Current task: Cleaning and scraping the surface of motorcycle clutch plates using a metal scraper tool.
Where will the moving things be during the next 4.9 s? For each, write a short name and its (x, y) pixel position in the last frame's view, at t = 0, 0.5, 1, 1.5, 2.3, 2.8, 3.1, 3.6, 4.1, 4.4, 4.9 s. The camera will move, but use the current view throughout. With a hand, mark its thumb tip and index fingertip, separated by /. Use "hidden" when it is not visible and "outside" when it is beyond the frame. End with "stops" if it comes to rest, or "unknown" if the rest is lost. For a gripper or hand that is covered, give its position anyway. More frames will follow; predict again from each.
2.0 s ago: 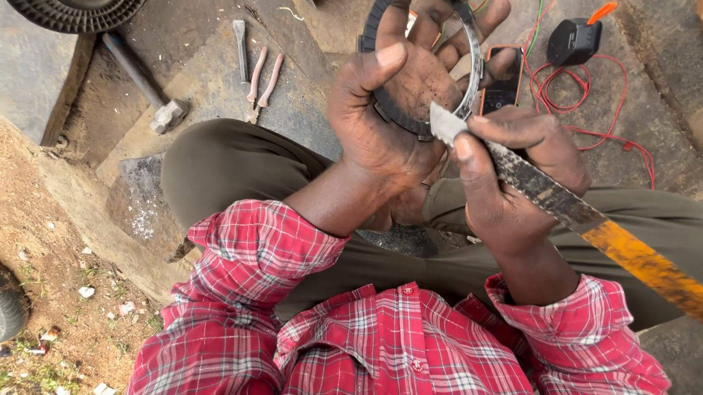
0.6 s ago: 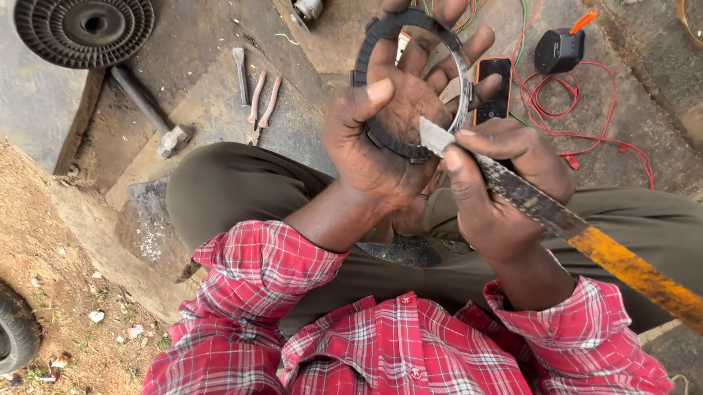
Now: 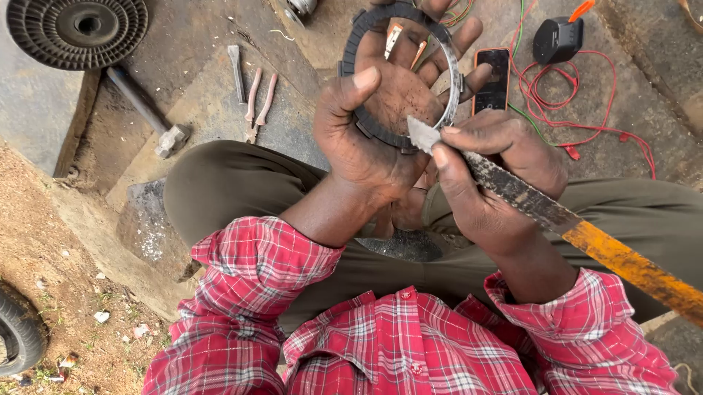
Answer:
black clutch plate ring: (401, 76) (399, 78) (396, 77) (402, 77) (397, 74) (397, 72) (391, 72) (384, 68) (383, 73) (389, 75) (395, 79)
orange and black saw-blade scraper: (572, 228) (576, 233) (567, 231) (572, 221) (596, 175) (597, 164) (598, 153) (604, 153) (598, 150) (592, 154) (588, 154)
left hand: (364, 84)/(403, 17) (366, 82)/(399, 12) (364, 83)/(397, 19) (364, 83)/(400, 32) (363, 98)/outside (361, 92)/outside (359, 91)/outside (353, 87)/outside (357, 90)/(378, 6) (354, 82)/(384, 28) (359, 83)/(415, 55)
right hand: (438, 148)/(457, 143) (439, 145)/(462, 137) (438, 142)/(457, 138) (437, 139)/(454, 133) (458, 134)/(463, 130) (461, 129)/(466, 119) (458, 130)/(461, 119) (459, 138)/(463, 128) (457, 141)/(457, 132) (455, 143)/(457, 139) (458, 146)/(463, 141)

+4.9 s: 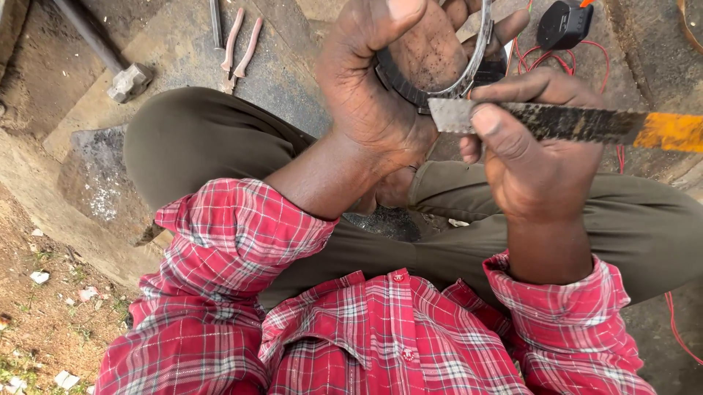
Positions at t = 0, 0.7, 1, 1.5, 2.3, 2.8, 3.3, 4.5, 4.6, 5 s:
black clutch plate ring: (428, 20) (417, 16) (415, 4) (414, 42) (434, 49) (430, 41) (435, 38) (403, 49) (406, 55) (419, 51)
orange and black saw-blade scraper: (641, 129) (646, 124) (627, 120) (596, 127) (644, 153) (645, 148) (615, 171) (615, 151) (596, 189) (628, 193)
left hand: (387, 20)/outside (383, 15)/outside outside (383, 27)/outside (391, 45)/(464, 26) (384, 44)/(464, 26) (382, 26)/(448, 14) (367, 43)/(415, 28) (367, 43)/(417, 29) (401, 53)/(430, 14)
right hand: (490, 110)/(492, 106) (490, 104)/(490, 100) (476, 103)/(478, 88) (473, 107)/(471, 93) (500, 114)/(504, 106) (495, 107)/(502, 97) (486, 111)/(490, 106) (460, 106)/(474, 98) (445, 123)/(462, 112) (472, 122)/(488, 120)

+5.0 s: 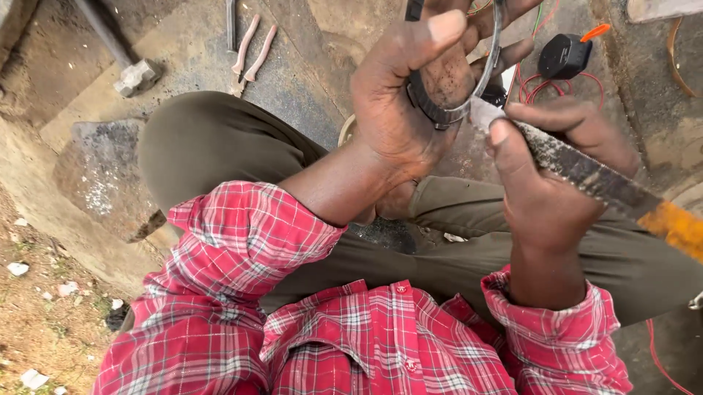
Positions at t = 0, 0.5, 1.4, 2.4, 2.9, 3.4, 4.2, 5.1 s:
black clutch plate ring: (454, 44) (475, 45) (491, 31) (501, 36) (495, 32) (492, 35) (501, 38) (501, 46)
orange and black saw-blade scraper: (650, 215) (662, 230) (525, 316) (523, 308) (557, 307) (541, 308) (561, 310) (561, 286)
left hand: (436, 43)/(471, 7) (466, 39)/(494, 14) (479, 28)/outside (488, 31)/(536, 21) (463, 31)/(532, 9) (456, 28)/outside (480, 33)/(532, 17) (457, 29)/(547, 2)
right hand: (495, 127)/(511, 127) (501, 139)/(522, 139) (466, 155)/(478, 156) (474, 144)/(486, 152) (467, 157)/(484, 160) (459, 157)/(475, 159) (469, 162)/(485, 162) (504, 133)/(527, 129)

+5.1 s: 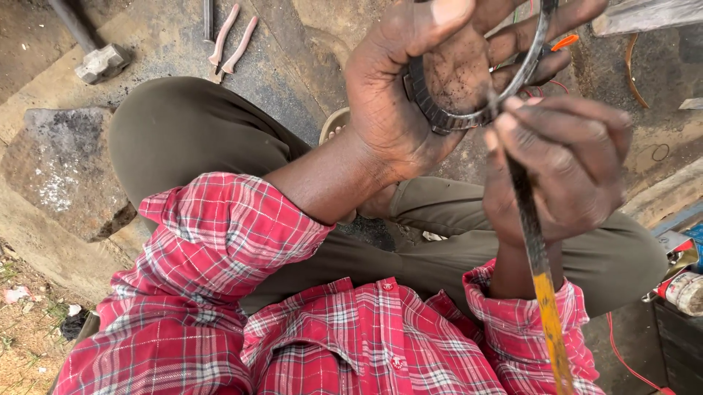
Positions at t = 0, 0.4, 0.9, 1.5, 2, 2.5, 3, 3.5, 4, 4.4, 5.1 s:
black clutch plate ring: (479, 37) (477, 40) (477, 35) (484, 35) (470, 36) (472, 40) (470, 40) (513, 41) (520, 58) (510, 30) (486, 37)
orange and black saw-blade scraper: (542, 276) (559, 256) (534, 233) (609, 229) (598, 241) (613, 227) (615, 235) outside outside (628, 257) (616, 265)
left hand: (436, 18)/outside (426, 14)/(522, 9) (474, 52)/(491, 6) (487, 57)/outside (476, 55)/outside (469, 59)/outside (457, 45)/outside outside outside outside (473, 77)/outside
right hand: (483, 125)/(505, 121) (498, 101)/(517, 105) (490, 118)/(507, 125) (499, 110)/(515, 116) (485, 124)/(499, 130) (497, 116)/(506, 126) (494, 123)/(508, 124) (550, 109)/(558, 111) (569, 120)/(580, 117) (518, 128)/(528, 125) (493, 139)/(504, 137)

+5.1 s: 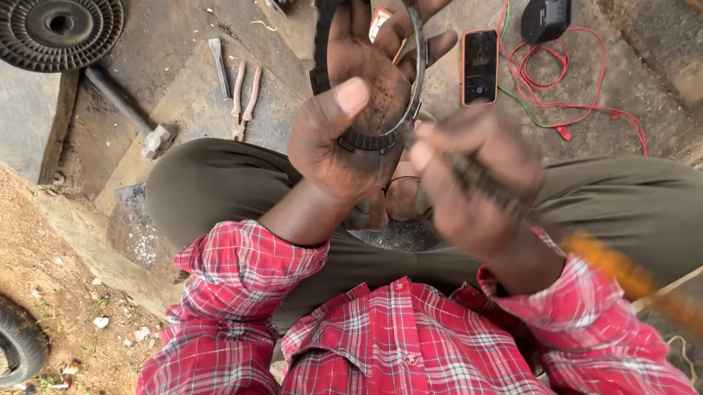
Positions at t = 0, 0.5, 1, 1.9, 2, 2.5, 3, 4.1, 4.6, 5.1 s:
black clutch plate ring: (370, 66) (370, 66) (393, 62) (454, 81) (461, 83) (436, 71) (449, 72) (432, 73) (426, 68) (378, 69)
orange and black saw-blade scraper: (573, 241) (568, 250) (557, 237) (615, 221) (621, 207) (603, 231) (500, 264) (496, 244) (544, 227) (585, 253)
left hand: (352, 109)/outside (354, 112)/outside (360, 105)/outside (390, 119)/(400, 4) (391, 118)/(401, 9) (418, 136)/(433, 27) (433, 129)/(452, 32) (426, 121)/(446, 33) (418, 109)/(431, 17) (340, 96)/outside
right hand: (422, 144)/(434, 138) (419, 143)/(434, 135) (439, 118)/(455, 119) (444, 130)/(457, 121) (445, 119)/(460, 112) (452, 114)/(473, 119) (462, 115)/(474, 108) (430, 127)/(448, 132) (465, 96)/(484, 106) (434, 134)/(453, 133)

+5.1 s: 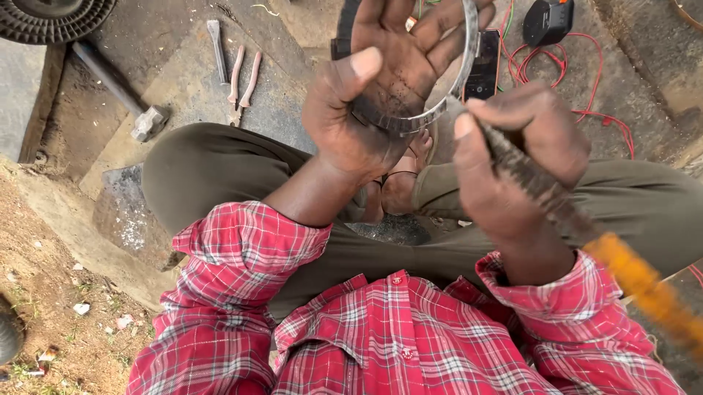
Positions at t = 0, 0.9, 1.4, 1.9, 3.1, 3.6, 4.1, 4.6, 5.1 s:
black clutch plate ring: (408, 49) (397, 41) (391, 43) (408, 59) (411, 44) (407, 52) (414, 53) (407, 51) (399, 49)
orange and black saw-blade scraper: (598, 244) (594, 189) (602, 161) (586, 222) (630, 199) (551, 273) (563, 255) (578, 239) (603, 188)
left hand: (368, 73)/outside (370, 57)/(410, 9) (367, 54)/(383, 75) (386, 52)/(408, 45) (364, 55)/(413, 3) (372, 60)/(423, 6) (388, 73)/(421, 12) (391, 78)/(409, 5) (388, 80)/outside
right hand: (455, 120)/(474, 121) (444, 110)/(453, 111) (456, 95)/(461, 96) (448, 122)/(458, 115) (472, 104)/(484, 107) (432, 134)/(453, 131) (443, 136)/(457, 137) (443, 133)/(456, 131) (448, 126)/(456, 125)

